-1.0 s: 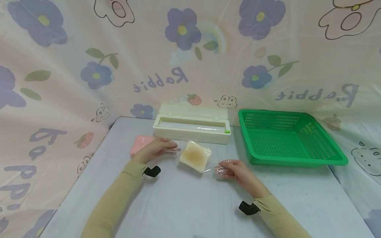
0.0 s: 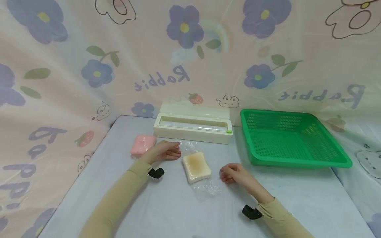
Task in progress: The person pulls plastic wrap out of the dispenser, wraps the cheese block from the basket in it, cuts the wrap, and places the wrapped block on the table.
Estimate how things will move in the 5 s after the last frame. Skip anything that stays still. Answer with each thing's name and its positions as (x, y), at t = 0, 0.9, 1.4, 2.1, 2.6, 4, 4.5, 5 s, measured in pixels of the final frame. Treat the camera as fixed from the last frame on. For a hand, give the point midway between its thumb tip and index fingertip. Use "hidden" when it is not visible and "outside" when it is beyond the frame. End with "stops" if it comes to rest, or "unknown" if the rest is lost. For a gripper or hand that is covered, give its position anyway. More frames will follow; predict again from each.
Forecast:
left hand: (181, 148) (184, 157) (187, 158) (190, 160) stops
right hand: (223, 172) (212, 161) (215, 169) (209, 185) (196, 194) (198, 170) (199, 166) (201, 162)

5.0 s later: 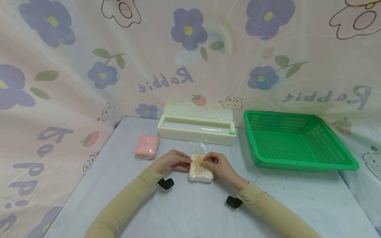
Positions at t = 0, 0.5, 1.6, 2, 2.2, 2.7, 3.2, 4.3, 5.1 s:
cream toast-like cheese block in plastic wrap: (201, 168) (200, 167) (203, 163) (202, 163) (202, 163) (200, 161) stops
left hand: (192, 163) (192, 155) (195, 170) (197, 144) (197, 143) (191, 152) (188, 159) stops
right hand: (204, 163) (213, 179) (218, 156) (223, 169) (219, 174) (218, 160) (215, 153) (201, 191) (208, 183)

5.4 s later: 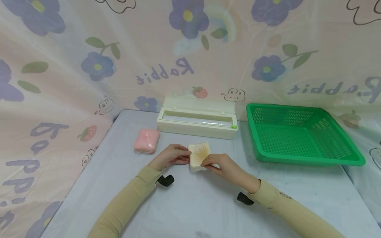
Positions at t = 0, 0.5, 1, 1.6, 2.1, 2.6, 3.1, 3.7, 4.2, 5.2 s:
cream toast-like cheese block in plastic wrap: (200, 157) (200, 157) (201, 157) (201, 157) (201, 157) (201, 157) (201, 157) (194, 152) (191, 148) (170, 145)
left hand: (191, 153) (191, 154) (191, 154) (192, 153) (197, 154) (193, 151) (203, 145) (197, 148) (184, 143) (157, 141)
right hand: (206, 170) (202, 158) (202, 155) (207, 156) (207, 156) (215, 147) (217, 148) (210, 143) (204, 150) (183, 145)

